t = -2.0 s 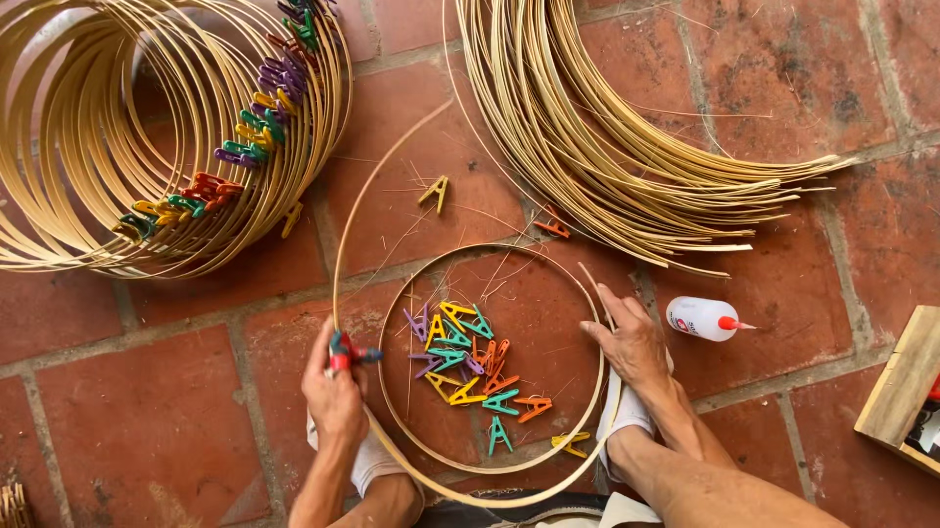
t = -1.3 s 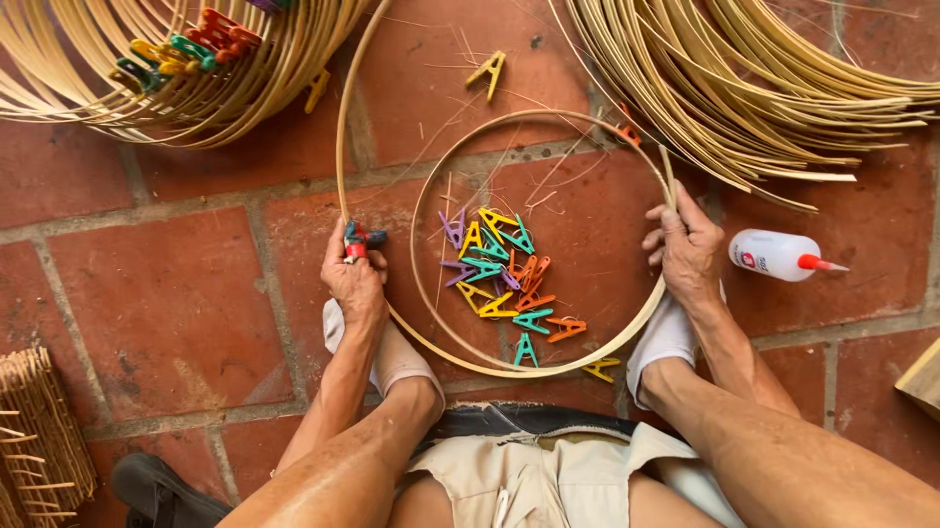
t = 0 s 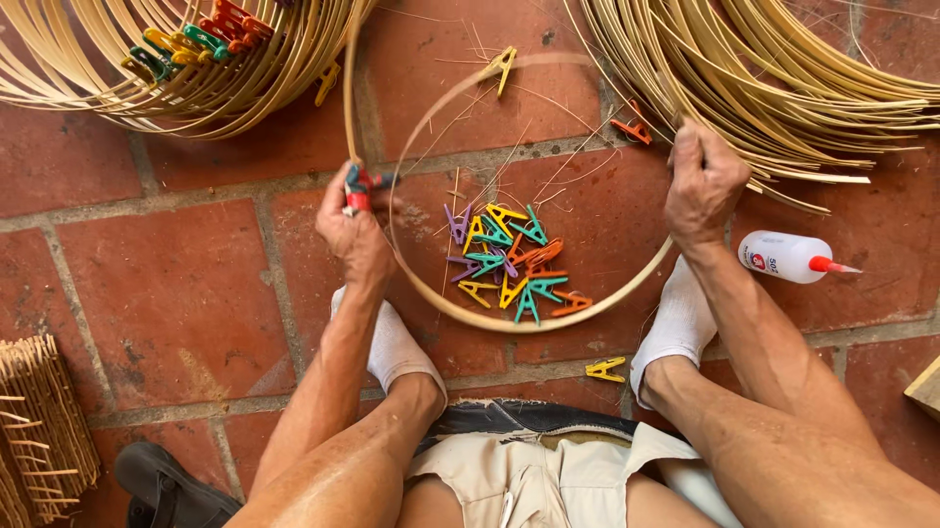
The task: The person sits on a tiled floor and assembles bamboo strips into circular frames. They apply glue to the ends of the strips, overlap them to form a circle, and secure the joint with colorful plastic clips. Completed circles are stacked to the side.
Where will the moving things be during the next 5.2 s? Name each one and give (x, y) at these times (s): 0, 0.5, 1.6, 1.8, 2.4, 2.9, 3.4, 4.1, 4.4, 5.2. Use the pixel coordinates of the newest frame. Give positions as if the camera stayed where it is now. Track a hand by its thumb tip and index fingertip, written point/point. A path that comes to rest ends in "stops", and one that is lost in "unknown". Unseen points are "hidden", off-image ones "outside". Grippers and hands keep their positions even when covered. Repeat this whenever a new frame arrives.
flat bamboo strip: (441, 304) (463, 332) (500, 359) (529, 374) (592, 361) (604, 365) (581, 367) (695, 382) (799, 404) outside
thin bamboo template ring: (536, 191) (548, 226) (557, 246) (573, 268) (590, 261) (595, 274) (580, 261) (609, 234) stops
left hand: (357, 183)/(352, 157) (365, 226)/(353, 204) (413, 218)/(421, 200) (429, 212)/(432, 191) (630, 156)/(634, 150) (584, 179)/(638, 168) (590, 147)/(608, 137) (692, 287)/(740, 248) (752, 396)/(867, 349) (723, 262)/(777, 263)
right hand: (687, 124)/(671, 139) (681, 157)/(675, 152) (645, 178)/(642, 165) (653, 173)/(644, 164) (667, 166)/(656, 158) (663, 191)/(644, 183) (655, 159)/(640, 157) (777, 289)/(742, 277) (835, 366)/(790, 352) (810, 260)/(856, 251)

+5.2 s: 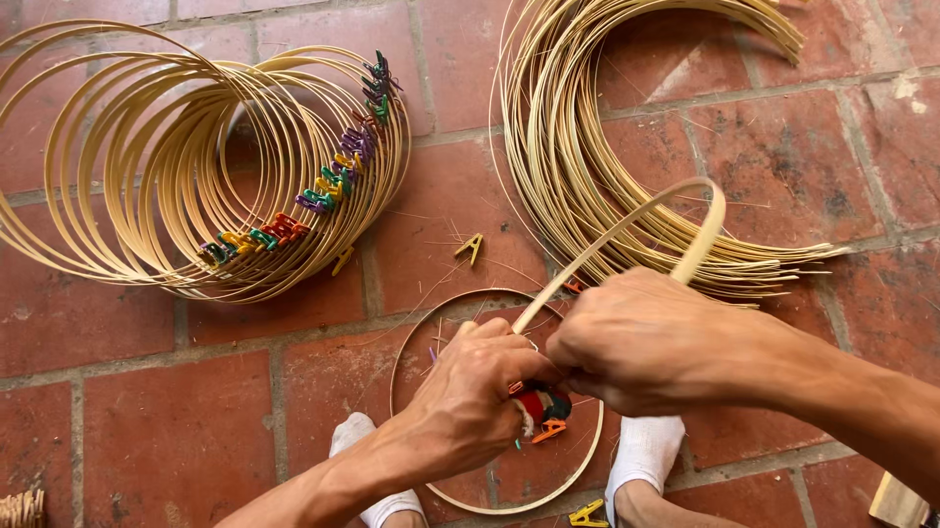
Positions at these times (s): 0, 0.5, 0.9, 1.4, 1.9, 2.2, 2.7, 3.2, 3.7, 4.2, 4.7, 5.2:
flat bamboo strip: (702, 182) (463, 109) (488, 104) (418, 117) (463, 118) (475, 99) (474, 114) (479, 120) (464, 119) (481, 124) (505, 133) (515, 130)
white glue bottle with red nozzle: (715, 380) (715, 380) (715, 380) (715, 380) (727, 356) (718, 339) (662, 317) (668, 317) (676, 297) (697, 303) stops
orange plastic clip: (520, 371) (520, 371) (520, 371) (520, 371) (520, 371) (520, 371) (520, 371) (520, 371) (520, 371) (520, 371) (549, 335) (558, 339)
left hand: (530, 392)/(557, 392) (530, 308)/(523, 304) (553, 312)/(549, 283) (491, 331)/(490, 298) (528, 323)/(523, 291) (538, 337)/(539, 302) (537, 331)/(534, 281) (543, 333)/(540, 284) (520, 325)/(522, 281) (504, 330)/(506, 299) (515, 352)/(516, 317) (526, 348)/(532, 313)
right hand: (574, 388)/(597, 382) (527, 334)/(562, 334) (550, 332)/(581, 345) (651, 404)/(665, 416) (697, 348)/(732, 345) (688, 355)/(734, 301) (645, 339)/(639, 264) (652, 350)/(637, 283) (659, 327)/(689, 258) (681, 370)/(696, 364) (550, 344)/(555, 339) (584, 352)/(570, 319)

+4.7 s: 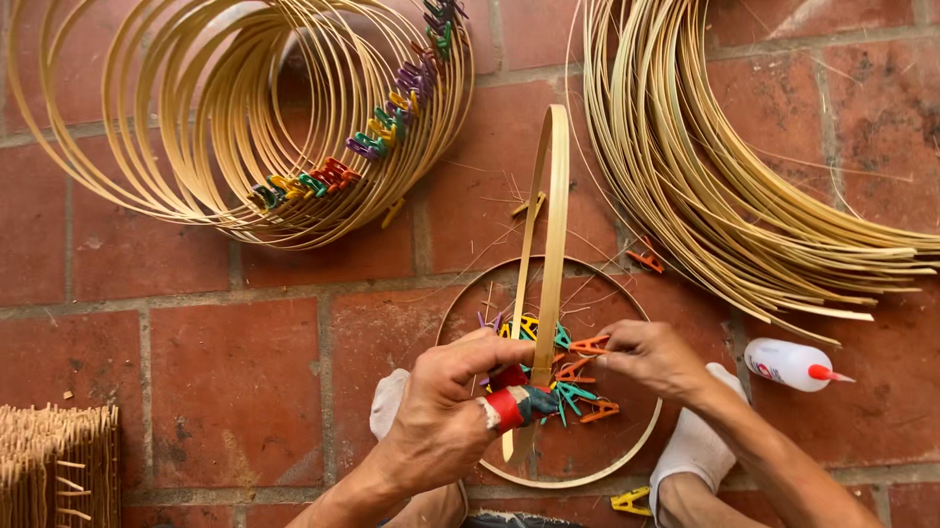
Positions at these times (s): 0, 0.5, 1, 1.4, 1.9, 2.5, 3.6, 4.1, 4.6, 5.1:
flat bamboo strip: (558, 110) (576, 108) (578, 99) (543, 76) (598, 152) (566, 119) outside outside outside outside
yellow plastic clip: (530, 207) (530, 207) (530, 207) (545, 187) (657, 235) (460, 333) (163, 74) (252, 148) (261, 159) (261, 159)
orange plastic clip: (590, 346) (608, 388) (601, 384) (574, 356) (550, 447) (482, 391) hidden hidden hidden hidden
left hand: (543, 406)/(548, 359) (556, 408)/(569, 362) (555, 407)/(564, 353) (523, 393)/(532, 347) (544, 433)/(544, 343) (517, 398)/(518, 273) (150, 96)/(161, 89) (233, 145)/(240, 152) (226, 190)/(218, 174) (501, 298)/(514, 305)
right hand: (590, 360)/(598, 353) (633, 410)/(620, 362) (647, 343)/(625, 295) (548, 212)/(527, 204) (699, 193)/(689, 131) (480, 354)/(459, 297) (676, 255)/(679, 230) (673, 299)/(665, 291) (738, 288)/(723, 282) (774, 251)/(766, 257)

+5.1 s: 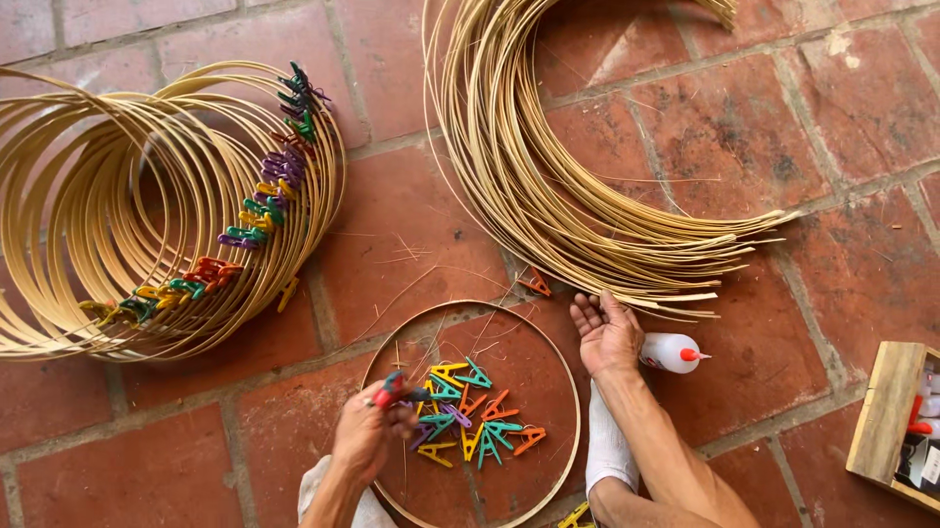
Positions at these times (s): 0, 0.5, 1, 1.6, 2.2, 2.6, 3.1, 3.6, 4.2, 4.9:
flat bamboo strip: hidden (438, 108) (417, 43) outside (405, 503) (402, 514) (412, 514) outside outside outside
thin bamboo template ring: (470, 417) (470, 417) (470, 417) (470, 417) (483, 386) (470, 415) (477, 412) (485, 430) (483, 448) (485, 426)
left hand: (388, 386)/(403, 389) (458, 374)/(466, 374) (424, 288)/(443, 283) (306, 379)/(287, 338) (308, 369)/(287, 340) (335, 362)/(328, 332) (326, 369)/(314, 346) (371, 382)/(378, 365) (467, 369)/(501, 350) (427, 298)/(439, 278)
right hand: (606, 292)/(603, 297) (593, 292)/(592, 294) (723, 272)/(712, 272) (564, 349)/(558, 333) (559, 324)/(553, 304) (530, 347)/(520, 329) (527, 341)/(514, 325) (521, 350)/(501, 335) (527, 370)/(521, 357) (555, 308)/(548, 303)

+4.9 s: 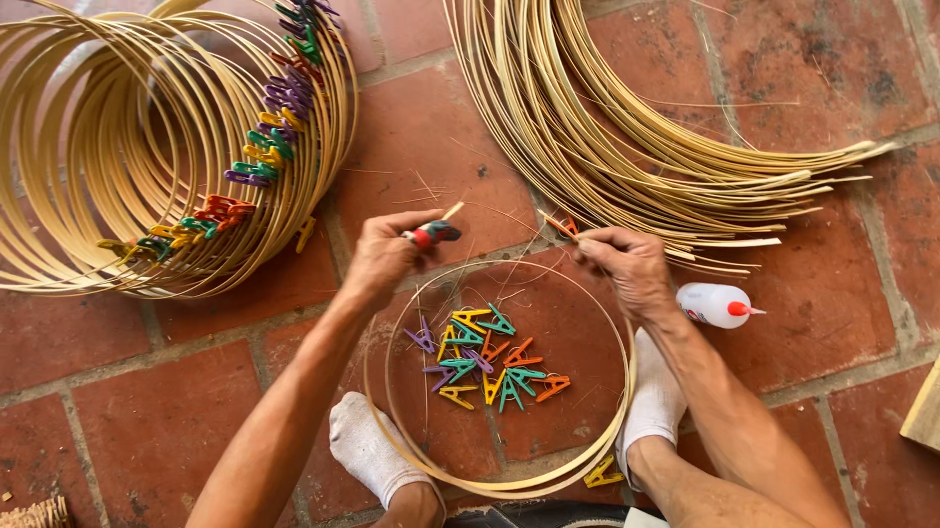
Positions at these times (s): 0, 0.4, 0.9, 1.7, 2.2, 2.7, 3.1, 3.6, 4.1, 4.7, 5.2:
flat bamboo strip: (499, 493) (536, 467) (504, 456) (627, 85) (436, 39) (389, 52) (377, 53) (377, 52) (395, 52) (394, 87) (394, 71)
white glue bottle with red nozzle: (714, 305) (714, 305) (714, 305) (714, 305) (714, 305) (715, 294) (645, 321) (659, 321) (652, 318) (694, 290) (691, 277)
orange plastic clip: (551, 387) (551, 387) (551, 387) (551, 387) (551, 387) (551, 387) (551, 387) (551, 387) (551, 387) (551, 387) (550, 359)
left hand: (439, 232)/(452, 210) (478, 419)/(502, 388) outside/(524, 480) (459, 418)/(489, 398) (477, 352)/(479, 319) (473, 363)/(468, 305) (468, 375)/(457, 297) (477, 378)/(467, 294) (482, 377)/(474, 301) (443, 379)/(442, 327) (454, 375)/(451, 326)
right hand: (581, 245)/(574, 239) (582, 416)/(565, 402) (575, 500)/(554, 444) (483, 418)/(474, 378) (740, 321)/(766, 307) (684, 295)/(733, 281) (614, 364)/(642, 275) (642, 361)/(611, 276) (641, 361)/(618, 272) (674, 312)/(717, 285) (551, 397)/(556, 371)

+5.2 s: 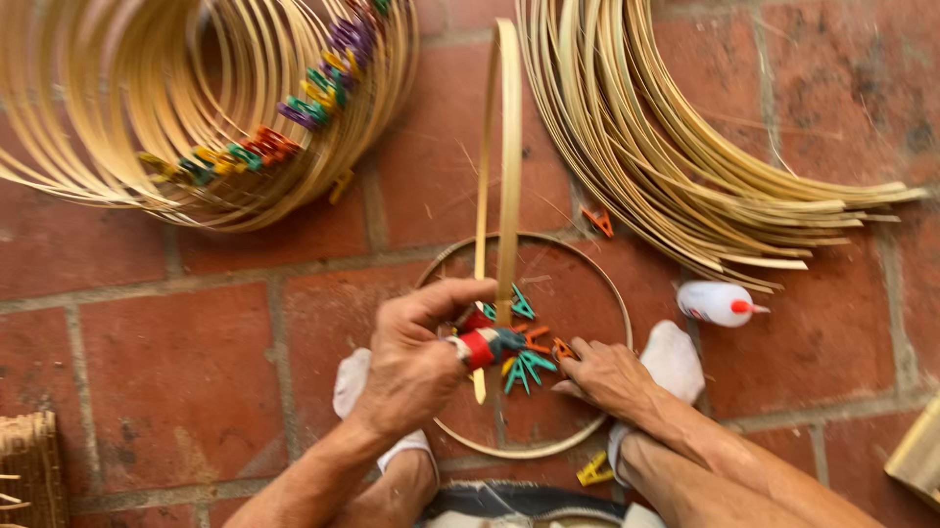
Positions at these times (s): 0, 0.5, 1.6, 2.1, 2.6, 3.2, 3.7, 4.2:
flat bamboo strip: (505, 25) (546, 35) (557, 31) (625, 80) (570, 24) outside outside outside
orange plastic clip: (562, 351) (556, 340) (546, 334) (540, 329) (534, 325) hidden hidden (167, 143)
teal plastic clip: (521, 305) (521, 305) hidden hidden (466, 290) (32, 84) (142, 136) (151, 150)
left hand: (504, 336)/(506, 289) (524, 363)/(530, 318) (501, 348)/(501, 322) (528, 388)/(528, 346) (490, 331)/(501, 311) (26, 70)/(28, 71) (114, 136)/(122, 142) (119, 148)/(136, 155)
right hand: (560, 386)/(568, 363) (593, 371)/(556, 319) (537, 308)/(538, 285) (505, 367)/(473, 336) (640, 285)/(665, 194) (641, 239)/(655, 222) (537, 257)/(537, 250) (353, 118)/(368, 106)

